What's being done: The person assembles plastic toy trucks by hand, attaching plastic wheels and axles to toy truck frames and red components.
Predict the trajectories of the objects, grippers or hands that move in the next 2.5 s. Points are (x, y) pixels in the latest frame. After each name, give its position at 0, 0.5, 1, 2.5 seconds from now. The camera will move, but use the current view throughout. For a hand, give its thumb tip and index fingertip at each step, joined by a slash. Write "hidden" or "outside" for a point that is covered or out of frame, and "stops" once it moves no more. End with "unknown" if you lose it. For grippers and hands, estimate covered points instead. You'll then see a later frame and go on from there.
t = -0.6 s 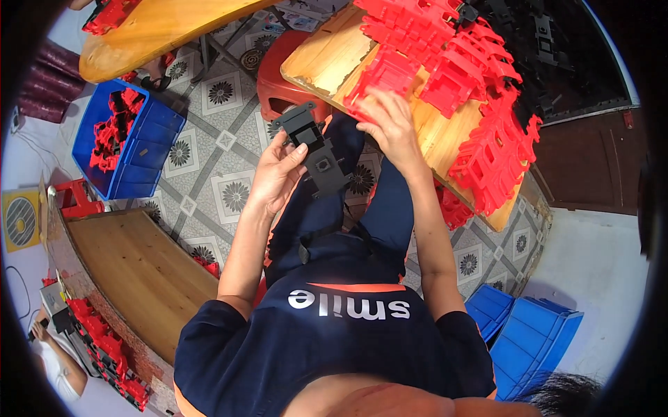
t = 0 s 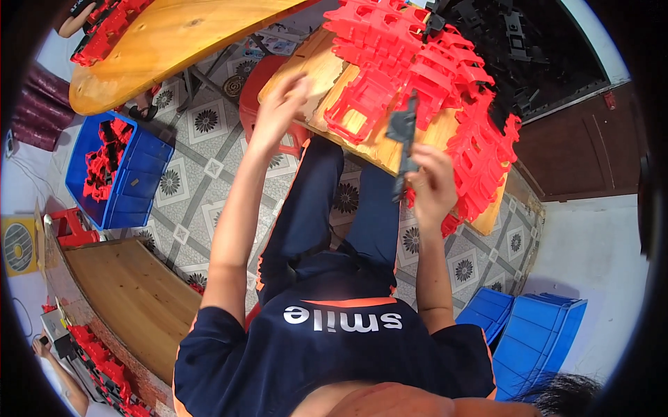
black plastic truck chassis: (404, 141) (376, 122) (395, 83) (340, 129)
red plastic truck body: (360, 106) (348, 160) (373, 93) (317, 137)
left hand: (308, 85)/(305, 77) (325, 133)/(343, 124) (363, 64)/(366, 51) (301, 114)/(328, 102)
right hand: (405, 172)/(412, 157) (390, 115)/(385, 107) (397, 81)/(403, 75) (350, 161)/(347, 144)

